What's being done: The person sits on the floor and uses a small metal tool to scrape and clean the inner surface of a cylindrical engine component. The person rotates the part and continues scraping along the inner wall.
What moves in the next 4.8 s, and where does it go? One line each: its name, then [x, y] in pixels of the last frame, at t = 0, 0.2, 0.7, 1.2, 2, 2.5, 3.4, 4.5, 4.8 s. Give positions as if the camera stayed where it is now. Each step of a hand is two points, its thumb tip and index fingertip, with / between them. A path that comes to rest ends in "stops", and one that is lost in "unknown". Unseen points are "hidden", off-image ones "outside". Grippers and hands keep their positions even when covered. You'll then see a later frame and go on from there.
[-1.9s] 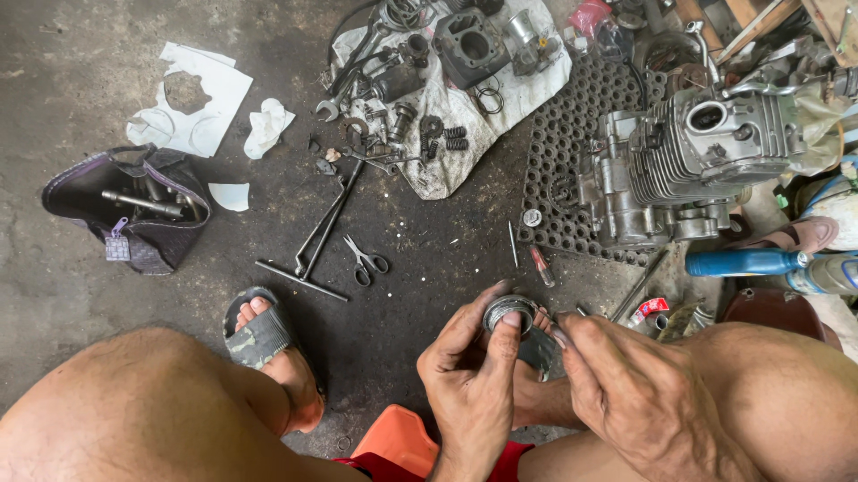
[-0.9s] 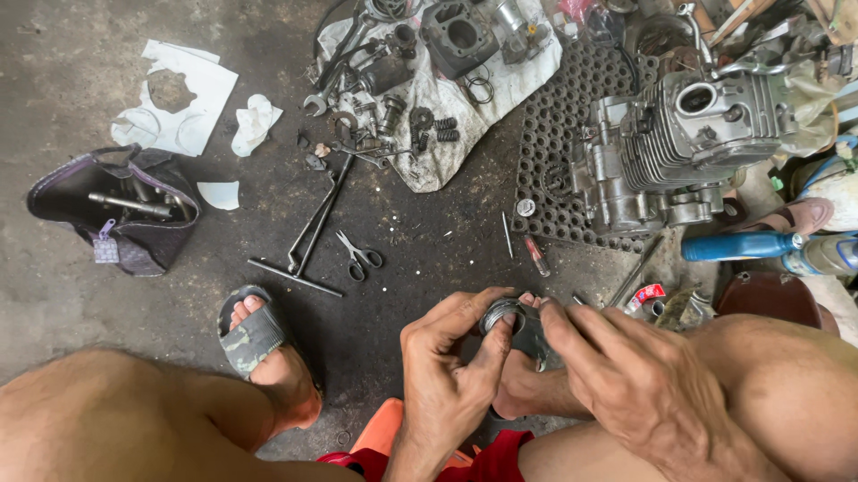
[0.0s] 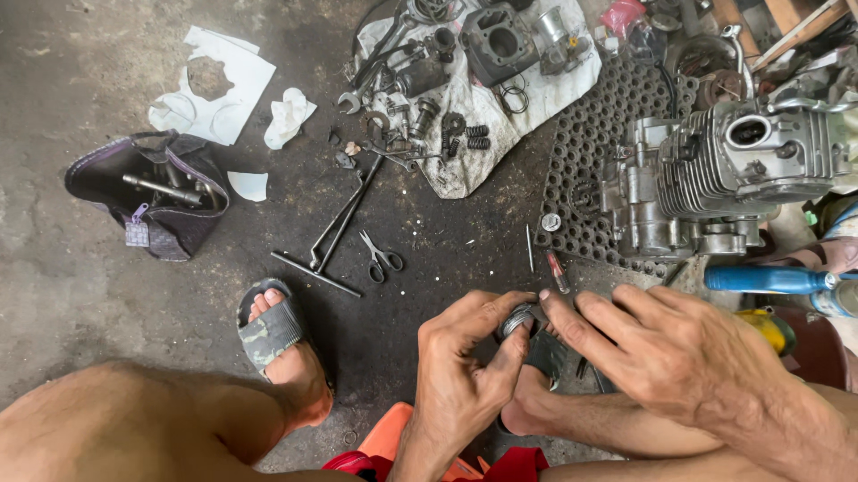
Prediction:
right hand: [595, 324]/[555, 299] [575, 326]/[554, 295] [582, 334]/[557, 296] [564, 327]/[551, 294] [590, 329]/[549, 295] [570, 327]/[545, 293] [568, 324]/[544, 294] [578, 333]/[544, 299] [566, 324]/[539, 296]

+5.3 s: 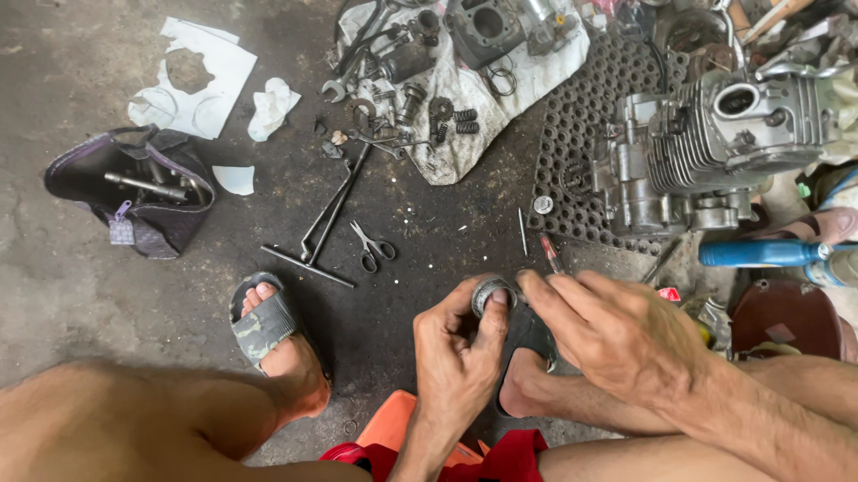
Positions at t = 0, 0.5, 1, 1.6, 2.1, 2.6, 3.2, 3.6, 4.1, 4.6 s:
round metal engine part: [492, 296] [498, 298] [491, 296] [499, 304] [532, 324] [502, 300] [480, 277] [486, 281] [481, 279] [479, 287]
metal scraping tool with yellow handle: [527, 296] [530, 297] [525, 296] [530, 296] [582, 282] [585, 286] [567, 278] [558, 289] [564, 275] [550, 288]
left hand: [500, 293]/[515, 295] [503, 301]/[520, 295] [499, 293]/[501, 325] [507, 300]/[497, 333] [543, 327]/[519, 357] [513, 301]/[529, 291] [488, 277]/[490, 272] [497, 285]/[497, 273] [490, 278]/[491, 267] [489, 292]/[485, 272]
right hand: [559, 312]/[528, 276] [543, 302]/[529, 278] [544, 318]/[523, 275] [557, 307]/[530, 284] [567, 287]/[551, 251] [549, 311]/[503, 274] [535, 287]/[548, 295] [523, 300]/[523, 283] [529, 302]/[526, 267] [515, 298]/[523, 291]

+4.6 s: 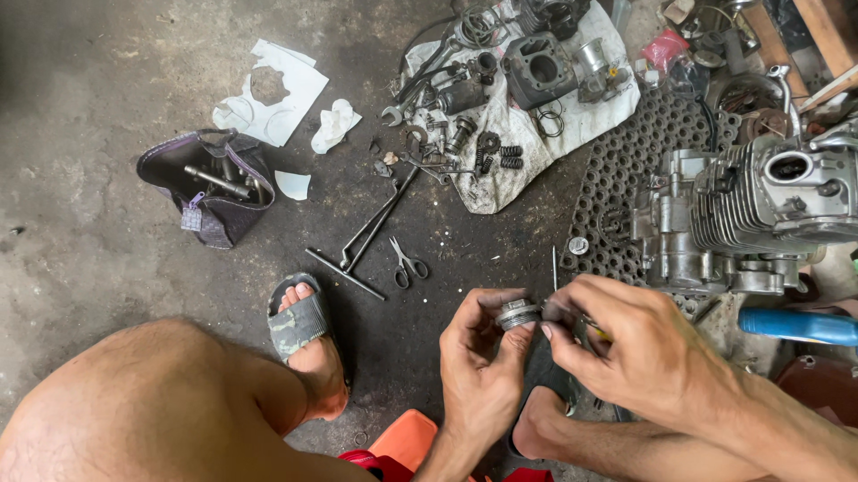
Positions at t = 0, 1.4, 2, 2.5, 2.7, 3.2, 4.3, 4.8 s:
round metal engine part: [517, 315] [539, 328] [533, 322] [531, 321] [531, 318] [522, 313] [554, 331] [539, 319]
metal scraping tool with yellow handle: [587, 325] [581, 325] [580, 325] [608, 315] [610, 323] [600, 327] [618, 324] [608, 295]
left hand: [526, 321]/[525, 301] [545, 325]/[554, 310] [539, 319]/[547, 308] [535, 318]/[545, 305] [538, 318]/[543, 301] [529, 314]/[530, 296] [567, 334]/[549, 307] [544, 317]/[545, 298]
right hand: [551, 331]/[559, 325] [616, 334]/[596, 321] [615, 343]/[610, 343] [601, 332]/[593, 291] [568, 338]/[561, 300] [560, 333]/[560, 316] [598, 326]/[589, 314] [624, 322]/[611, 275]

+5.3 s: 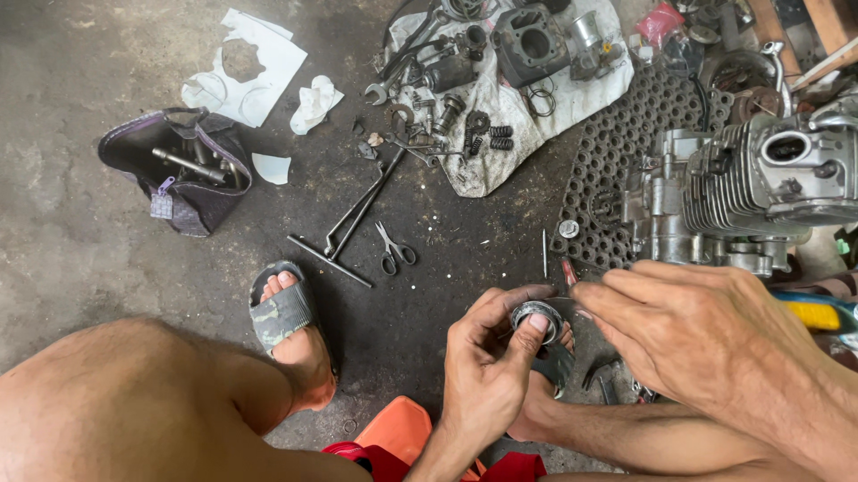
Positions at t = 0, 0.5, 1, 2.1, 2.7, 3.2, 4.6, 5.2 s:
round metal engine part: [536, 320] [529, 319] [530, 320] [511, 308] [523, 316] [519, 315] [543, 351] [544, 352]
metal scraping tool with yellow handle: [579, 304] [576, 321] [577, 323] [556, 318] [570, 315] [560, 316] [589, 360] [600, 368]
left hand: [543, 316]/[552, 291] [537, 317]/[538, 297] [537, 318]/[541, 300] [516, 304]/[518, 293] [535, 314]/[529, 294] [531, 316]/[521, 302] [533, 358]/[532, 344] [541, 354]/[558, 330]
right hand: [610, 318]/[585, 291] [612, 336]/[602, 326] [598, 337]/[602, 336] [587, 342]/[571, 317] [585, 333]/[583, 304] [571, 327]/[570, 306] [618, 367]/[588, 340] [593, 360]/[586, 327]

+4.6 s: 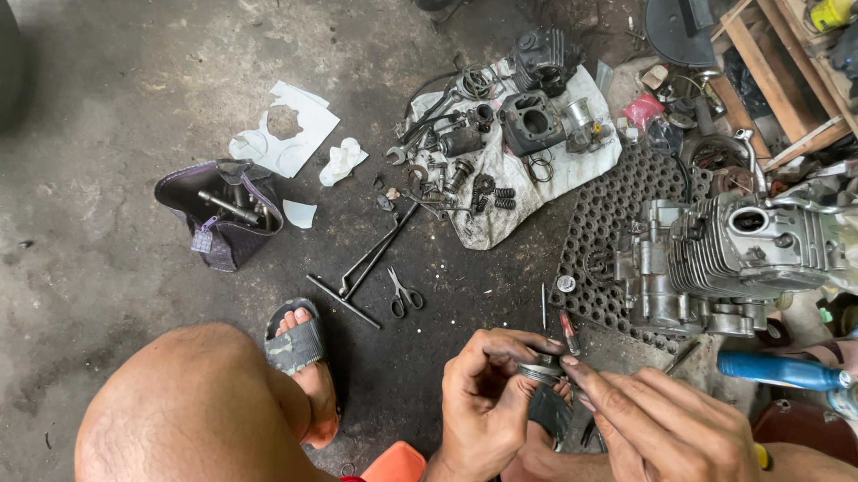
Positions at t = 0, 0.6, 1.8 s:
left hand: [532, 373]/[531, 366] [538, 371]/[553, 354] [546, 370]/[554, 353]
right hand: [603, 389]/[578, 365] [582, 382]/[576, 354] [594, 393]/[603, 393]

